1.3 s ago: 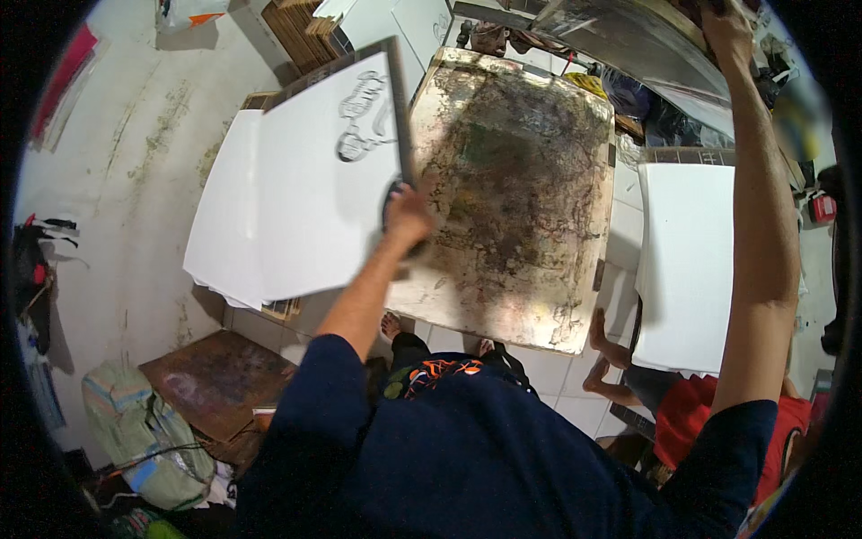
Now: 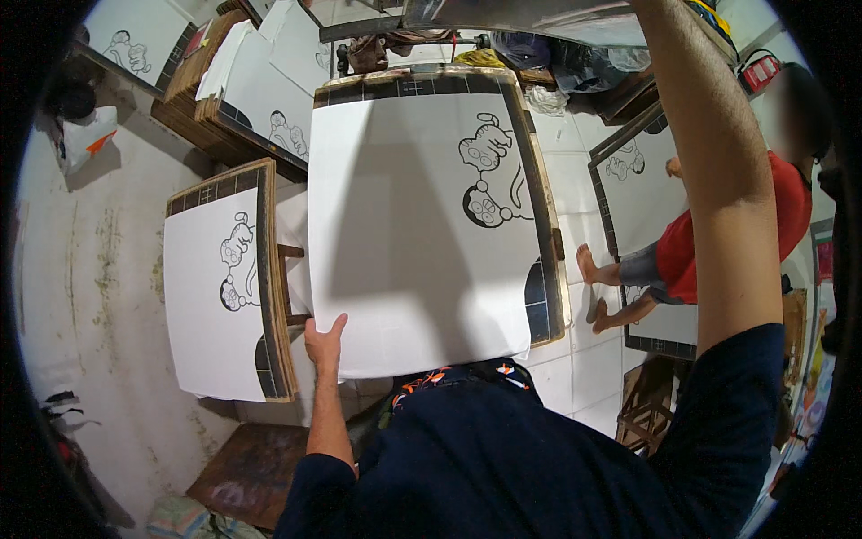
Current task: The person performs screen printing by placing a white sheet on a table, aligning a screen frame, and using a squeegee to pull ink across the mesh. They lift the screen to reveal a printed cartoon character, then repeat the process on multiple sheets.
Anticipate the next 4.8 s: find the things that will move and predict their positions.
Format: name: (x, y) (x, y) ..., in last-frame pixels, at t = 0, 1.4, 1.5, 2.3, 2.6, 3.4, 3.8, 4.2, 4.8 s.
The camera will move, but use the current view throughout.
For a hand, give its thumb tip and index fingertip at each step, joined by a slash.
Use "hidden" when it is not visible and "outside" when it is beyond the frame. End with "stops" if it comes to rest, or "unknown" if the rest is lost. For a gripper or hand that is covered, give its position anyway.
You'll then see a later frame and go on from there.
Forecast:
wooden screen printing frame: (552, 16) (514, 181) (513, 181) (509, 184) (508, 184) (517, 175) (515, 171) (515, 177) (511, 160)
ink-stained squeegee: hidden (496, 166) (494, 157) (484, 130) (480, 114) (502, 238) (506, 218) (485, 120) (512, 203)
board with white cartoon sheet: (431, 226) (409, 222) stops
left hand: (343, 316)/(325, 319) (454, 281)/(412, 259) (457, 285)/(416, 256) (455, 292)/(421, 254) (454, 293)/(420, 254) (454, 275)/(417, 238) (453, 272)/(417, 235) (454, 282)/(415, 245) (469, 270)/(419, 231)
right hand: outside (506, 177)/(497, 162) (503, 164)/(494, 149) (491, 139)/(484, 128) (487, 121)/(479, 108) (511, 240)/(505, 225) (512, 227)/(505, 208) (488, 131)/(482, 116) (517, 219)/(519, 193)

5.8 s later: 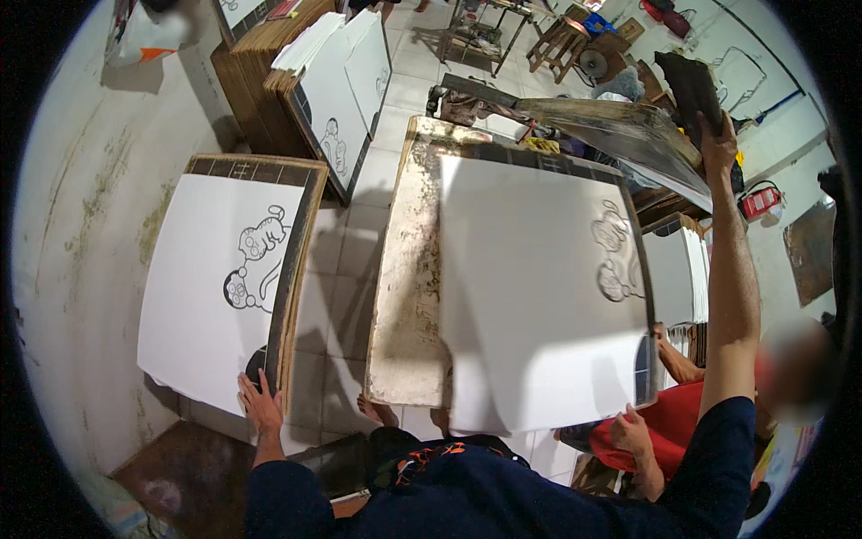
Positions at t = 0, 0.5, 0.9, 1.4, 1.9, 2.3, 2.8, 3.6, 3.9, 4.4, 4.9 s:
wooden screen printing frame: (620, 141) (650, 143) (663, 139) (668, 149) (653, 143) (646, 141) (659, 210) (553, 262) (551, 264) (561, 261) (560, 261)
ink-stained squeegee: (691, 94) (676, 83) (674, 63) hidden hidden hidden (655, 134) (549, 209) (540, 193) (543, 314) (544, 312)
board with white cartoon sheet: (226, 283) (229, 260) (410, 300) (437, 302) (472, 290) (466, 285) (477, 281) stops
left hand: (278, 394)/(260, 369) (316, 344)/(318, 298) (529, 366)/(528, 329) (342, 389)/(317, 391) (380, 357)/(347, 352) (374, 349)/(333, 343) (502, 274)/(472, 248) (494, 348)/(464, 311) (494, 350)/(467, 311) (498, 340)/(472, 302) (485, 339)/(470, 298)
right hand: (700, 111)/(713, 105) (686, 102)/(696, 92) (680, 73)/(690, 66) (683, 86)/(694, 72) (686, 78)/(699, 68) (688, 63)/(701, 52) (666, 160)/(679, 146) (552, 214)/(549, 203) (543, 198)/(541, 189) (549, 317)/(548, 304) (550, 315)/(549, 304)

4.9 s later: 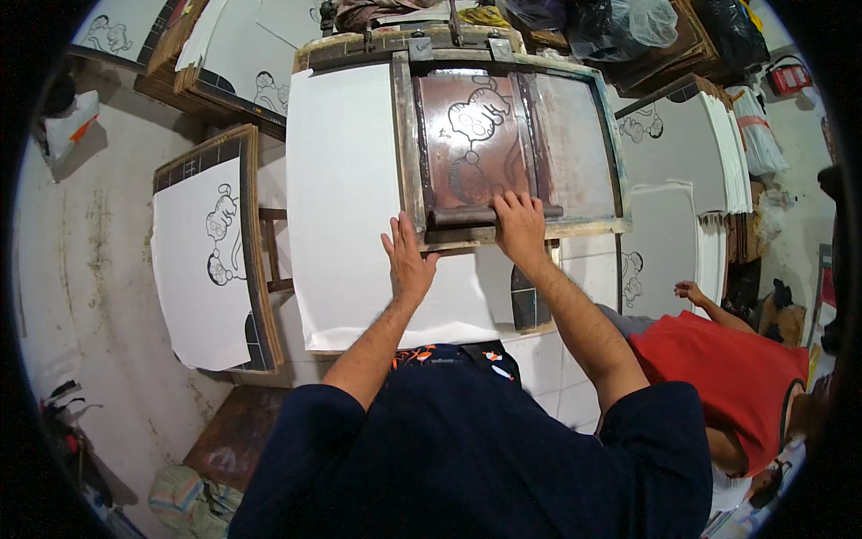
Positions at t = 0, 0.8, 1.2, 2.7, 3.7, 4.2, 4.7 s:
wooden screen printing frame: (510, 148) (509, 145) (508, 144) outside outside outside hidden
ink-stained squeegee: (492, 216) (488, 112) (487, 101) hidden hidden hidden hidden
board with white cartoon sheet: (207, 253) (207, 253) (207, 253) (211, 244) (408, 223) (417, 199) (415, 194)
left hand: (435, 253)/(402, 213) (431, 264)/(400, 222) (431, 266)/(396, 223) (285, 303)/(273, 265) (330, 327)/(308, 327) (320, 285)/(305, 290) (320, 280)/(296, 285)
right hand: (502, 218)/(495, 205) (488, 118)/(487, 103) (495, 110)/(486, 93) unknown

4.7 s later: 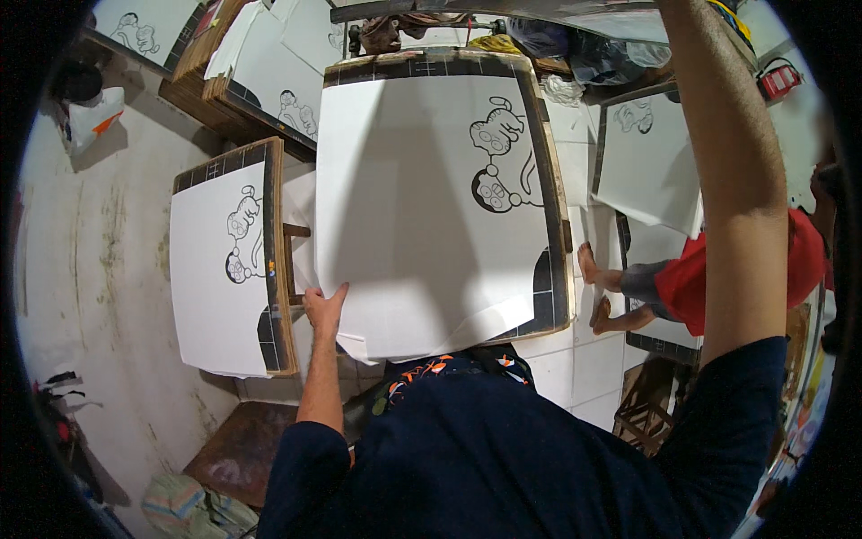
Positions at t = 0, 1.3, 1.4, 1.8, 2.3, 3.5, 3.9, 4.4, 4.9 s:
wooden screen printing frame: hidden (520, 163) (519, 165) (520, 161) (521, 157) (522, 159) (521, 158) (551, 101) (561, 33)
ink-stained squeegee: hidden (491, 95) (490, 91) (502, 143) (513, 227) (500, 105) (509, 120) (579, 55) outside
board with white cartoon sheet: (434, 209) (409, 218) stops
left hand: (343, 286)/(317, 292) (464, 276)/(428, 236) (463, 277)/(427, 236) (462, 268)/(428, 229) (460, 264)/(430, 222) (457, 267)/(422, 228) (455, 267)/(421, 227) (442, 177)/(393, 125) (298, 348)/(279, 329)

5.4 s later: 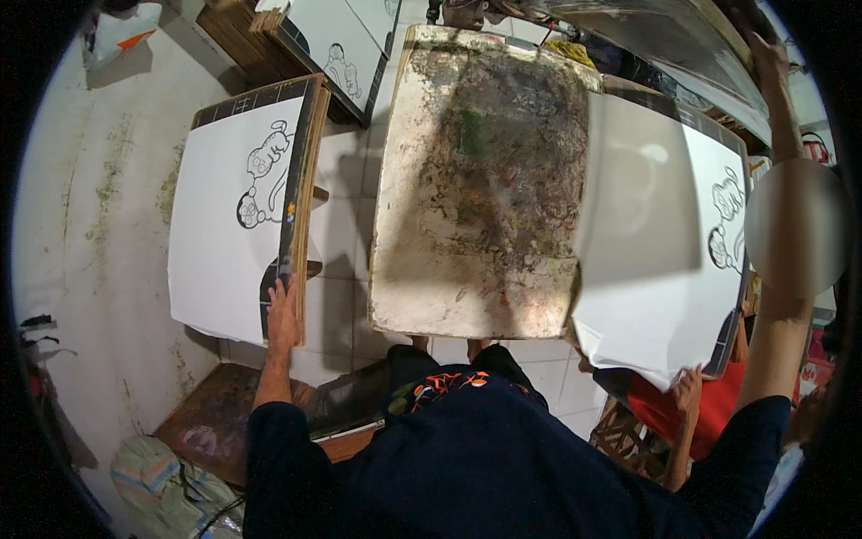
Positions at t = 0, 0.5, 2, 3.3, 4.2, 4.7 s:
wooden screen printing frame: (660, 54) (680, 47) (692, 70) (573, 183) (579, 177) (586, 176)
ink-stained squeegee: (748, 24) hidden hidden (577, 118) (566, 214) (574, 220)
board with white cartoon sheet: (240, 216) (405, 223) (491, 210) (485, 193) stops
left hand: (296, 315)/(294, 273) (536, 285)/(536, 252) (404, 243)/(355, 230) (500, 278)/(480, 232) (505, 267)/(485, 221) (509, 258)/(481, 212)

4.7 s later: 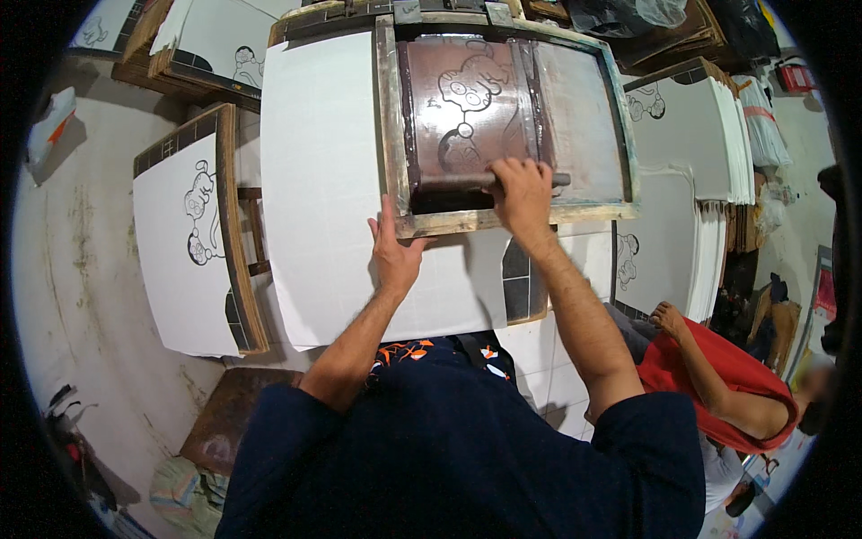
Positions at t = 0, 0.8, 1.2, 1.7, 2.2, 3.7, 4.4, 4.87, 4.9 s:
wooden screen printing frame: (504, 124) (504, 122) (503, 112) outside outside outside outside (565, 83) (558, 94)
ink-stained squeegee: (490, 182) (468, 24) (498, 144) outside hidden hidden hidden (534, 66) (528, 105)
board with white cartoon sheet: (187, 240) (187, 240) (187, 240) (187, 240) (194, 251) (392, 180) (402, 167) (374, 209) (374, 209)
left hand: (428, 235)/(383, 195) (423, 249)/(381, 206) (433, 240)/(372, 196) (298, 175)/(261, 153) (263, 324)/(246, 302) (302, 277)/(281, 280) (308, 257)/(275, 263) (372, 152)/(437, 131) (377, 165)/(434, 147)
right hand: (496, 186)/(490, 169) (471, 35)/(470, 15) (511, 156)/(509, 129) outside unknown

